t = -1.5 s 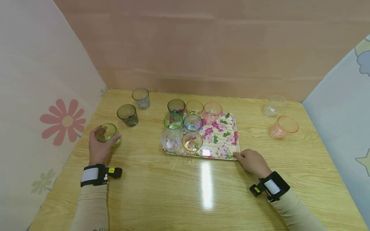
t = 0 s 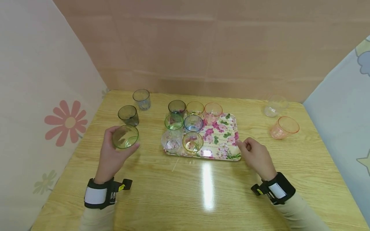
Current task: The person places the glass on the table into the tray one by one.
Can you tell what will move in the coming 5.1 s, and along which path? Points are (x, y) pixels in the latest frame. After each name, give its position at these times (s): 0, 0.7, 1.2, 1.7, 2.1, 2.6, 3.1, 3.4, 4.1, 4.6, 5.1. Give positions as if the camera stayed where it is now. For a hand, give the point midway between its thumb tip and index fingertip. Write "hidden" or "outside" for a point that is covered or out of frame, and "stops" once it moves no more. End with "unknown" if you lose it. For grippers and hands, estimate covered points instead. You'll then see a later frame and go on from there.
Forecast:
light green glass: (126, 139) (182, 156) (207, 163) (207, 161) (208, 160) (217, 158) (227, 146) (227, 139) (218, 132) (214, 130) (214, 128)
left hand: (130, 137) (188, 155) (210, 161) (203, 157) (200, 157) (153, 137) (162, 147) (166, 150) stops
right hand: (244, 147) (223, 137) (221, 141) (211, 158) (211, 160) (221, 158) (231, 145) (231, 138) (221, 133) (217, 131) (216, 129)

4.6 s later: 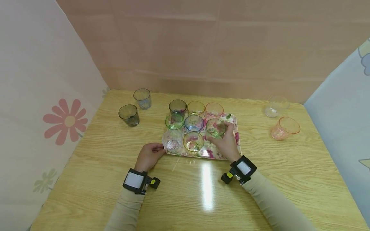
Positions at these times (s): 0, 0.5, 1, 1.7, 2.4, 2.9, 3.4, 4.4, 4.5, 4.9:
left hand: (167, 150) (166, 150) (166, 150) (166, 150) (166, 151) (166, 150) (167, 150) (119, 97) (117, 98) (121, 108)
right hand: (218, 131) (216, 129) (216, 129) (217, 128) (239, 136) (244, 158) stops

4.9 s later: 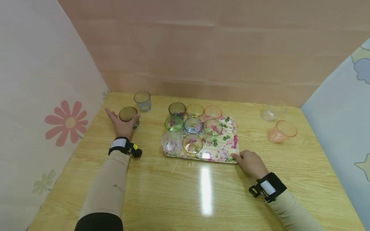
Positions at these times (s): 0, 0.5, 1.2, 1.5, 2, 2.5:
dark gray glass: (129, 117) (130, 117) (131, 117) (131, 118) (143, 125) hidden
left hand: (122, 110) (130, 112) (133, 113) (134, 114) (148, 124) unknown

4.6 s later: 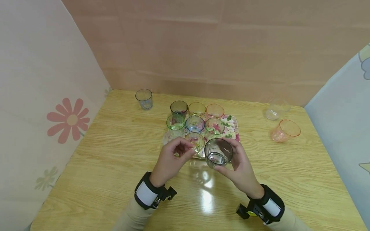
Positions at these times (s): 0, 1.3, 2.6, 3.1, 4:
dark gray glass: (219, 153) (220, 148) (215, 146) stops
left hand: (195, 151) (167, 148) stops
right hand: (223, 153) (222, 149) (218, 148) (241, 139) (244, 162)

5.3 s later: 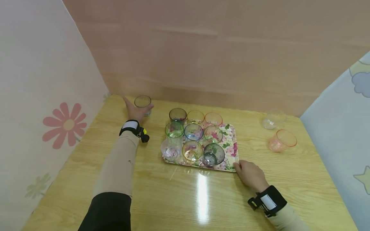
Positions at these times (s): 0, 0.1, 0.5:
left hand: (138, 98) (140, 100) (144, 102)

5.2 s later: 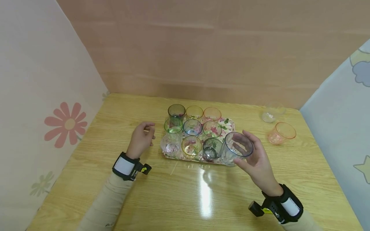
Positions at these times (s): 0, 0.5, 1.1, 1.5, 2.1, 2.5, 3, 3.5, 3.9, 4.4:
blue-gray glass: (236, 148) (246, 137) (235, 128) (231, 124) (229, 123) stops
left hand: (156, 128) (164, 150) stops
right hand: (242, 145) (251, 134) (241, 124) (236, 122) (234, 120) (234, 119) unknown

